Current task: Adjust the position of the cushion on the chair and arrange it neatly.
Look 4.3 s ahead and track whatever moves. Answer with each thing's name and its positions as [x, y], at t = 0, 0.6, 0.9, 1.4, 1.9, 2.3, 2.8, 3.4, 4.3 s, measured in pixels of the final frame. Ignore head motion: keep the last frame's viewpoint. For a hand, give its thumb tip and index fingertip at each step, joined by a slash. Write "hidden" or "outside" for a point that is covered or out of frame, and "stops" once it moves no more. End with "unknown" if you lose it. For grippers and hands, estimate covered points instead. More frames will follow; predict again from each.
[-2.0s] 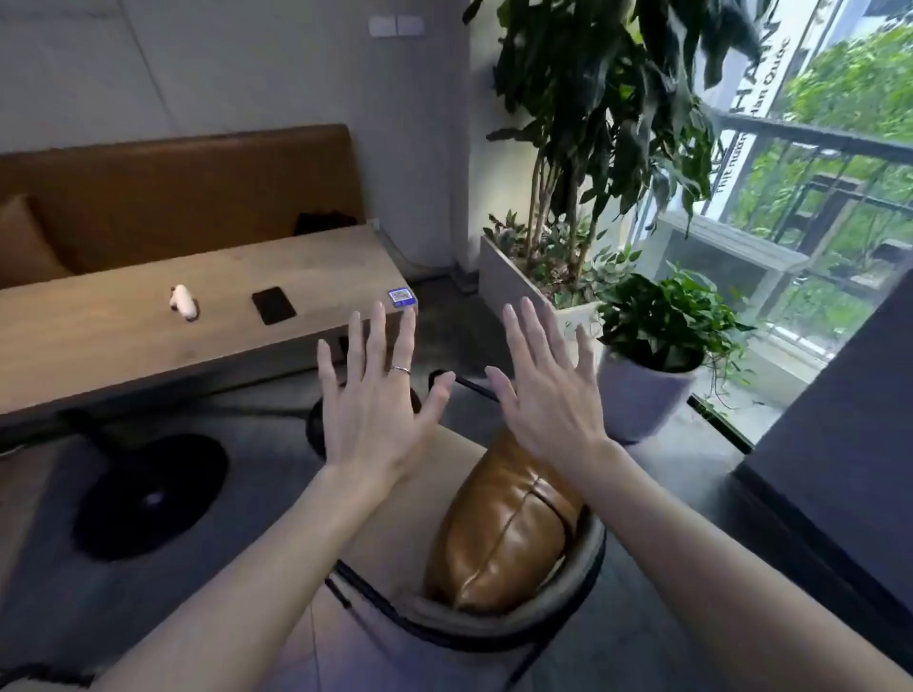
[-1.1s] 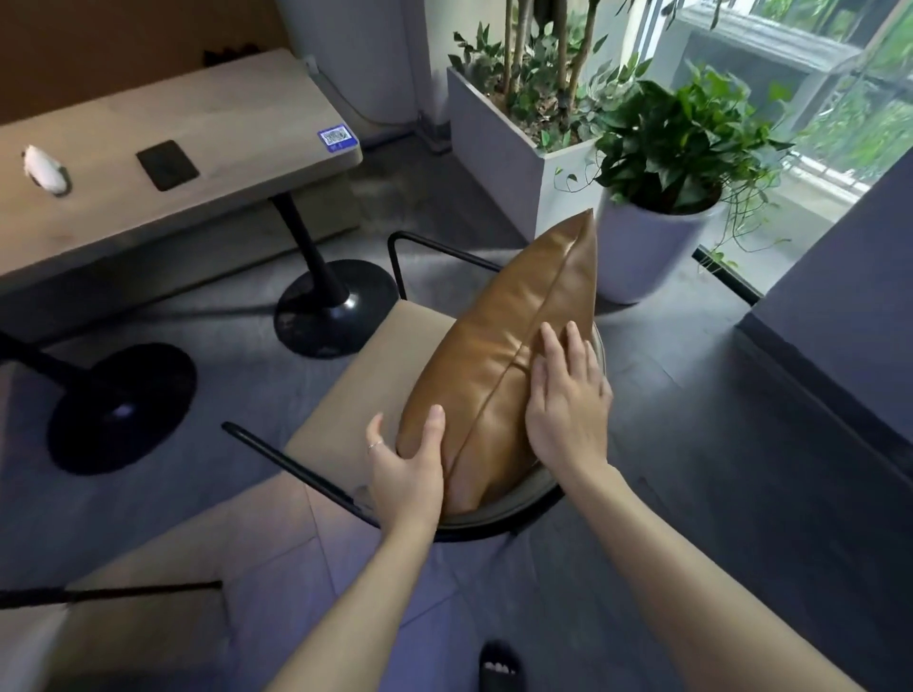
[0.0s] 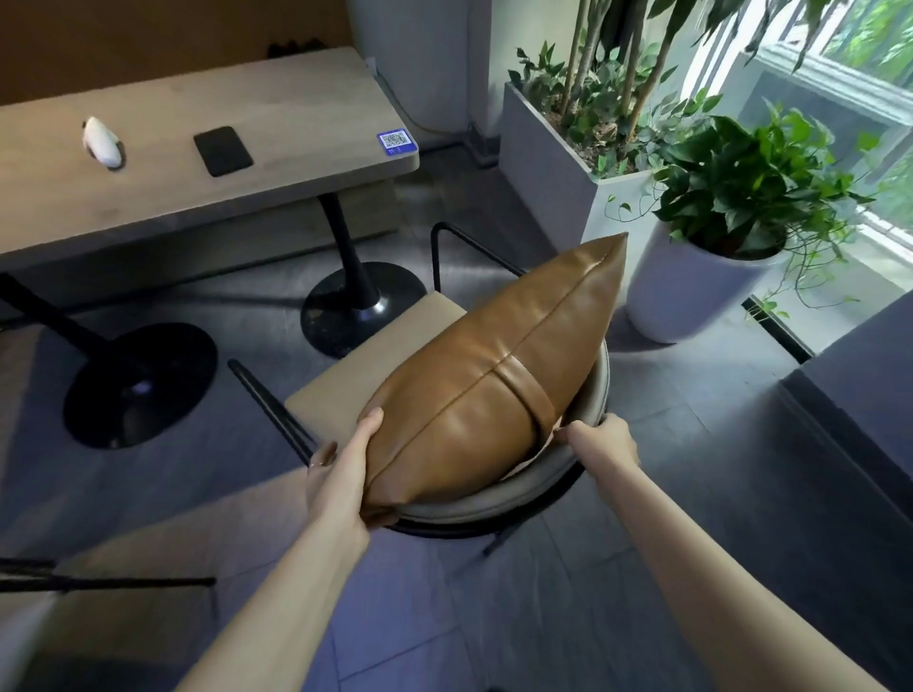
brown leather cushion: [489, 382] [388, 336] [355, 315] [349, 304] [324, 283] [317, 272] [312, 283] [308, 284] [323, 279]
beige armchair with black frame: [428, 407] [375, 375] [347, 367] [356, 361] [348, 345] [356, 356] [342, 358] [341, 364] [338, 377]
left hand: [388, 401]/[349, 434] [274, 323]/[267, 349] [208, 303]/[227, 327] [269, 325]/[254, 364] [248, 291]/[228, 327] [299, 282]/[224, 210] [409, 334]/[378, 241] [410, 338]/[384, 245] [435, 324]/[418, 233]
right hand: [561, 428]/[581, 430] [439, 390]/[466, 412] [393, 372]/[424, 396] [405, 354]/[456, 349] [382, 336]/[429, 338] [409, 325]/[443, 325] [410, 316]/[439, 317] [412, 309]/[458, 303] [437, 296]/[463, 282]

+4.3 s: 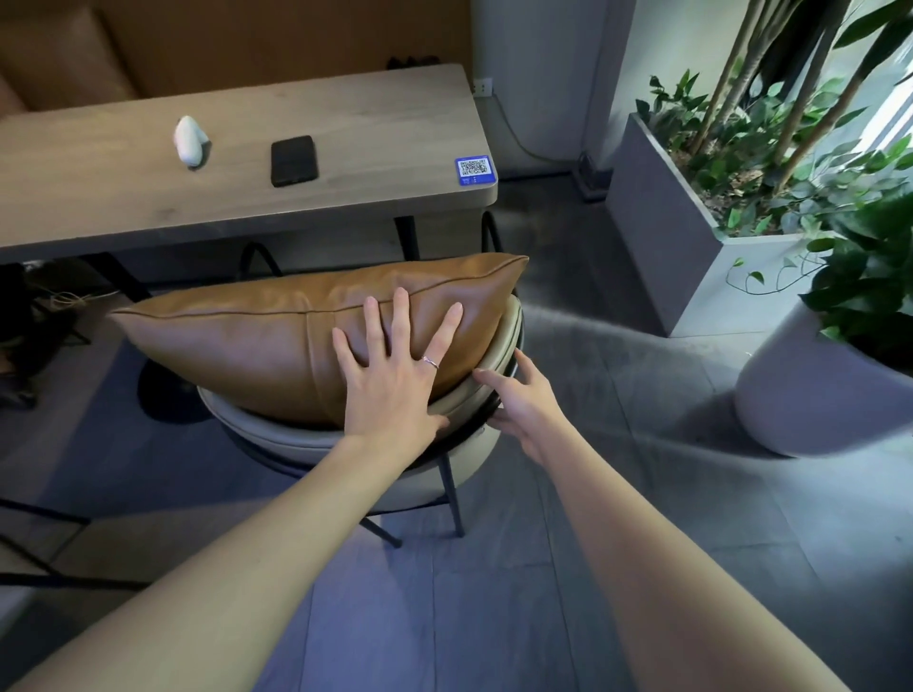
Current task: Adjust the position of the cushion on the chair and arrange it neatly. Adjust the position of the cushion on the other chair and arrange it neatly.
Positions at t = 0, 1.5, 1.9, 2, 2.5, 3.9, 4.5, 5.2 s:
brown leather cushion: [317, 335] [251, 350] [481, 308] stops
beige armchair with black frame: [357, 421] [400, 392] stops
beige armchair with black frame: [36, 556] [36, 556] [36, 556] [36, 556] [36, 556] outside outside [69, 483]
left hand: [455, 409]/[446, 297] [159, 256]/[176, 247] unknown
right hand: [467, 372]/[512, 352] [290, 273]/[315, 266] unknown

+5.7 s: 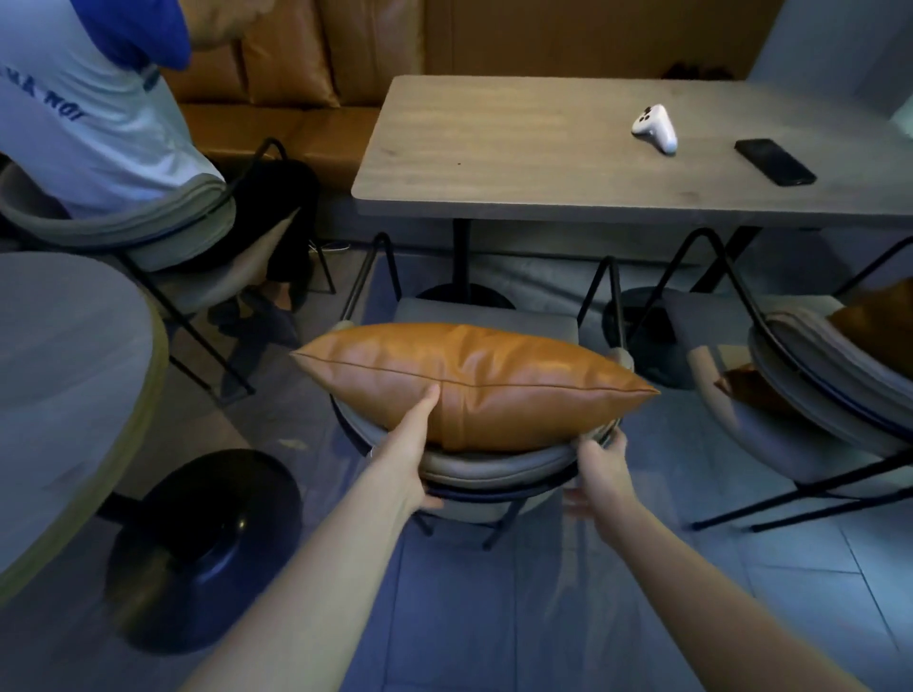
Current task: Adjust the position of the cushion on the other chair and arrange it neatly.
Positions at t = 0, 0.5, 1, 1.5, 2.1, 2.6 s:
tan leather cushion: [471, 382] [500, 367] [504, 356] [502, 358] [486, 355] [491, 351]
beige armchair with black frame: [482, 399] [492, 392] [496, 392] stops
left hand: [449, 367]/[401, 422] [397, 335]/[369, 365] [400, 325]/[375, 355] [388, 332]/[368, 362] [365, 326]/[355, 351] [364, 317]/[361, 350]
right hand: [566, 433]/[606, 421] [537, 425]/[590, 409] [545, 415]/[590, 401] [422, 444]/[436, 427] [406, 426]/[412, 419] [408, 420]/[417, 410]

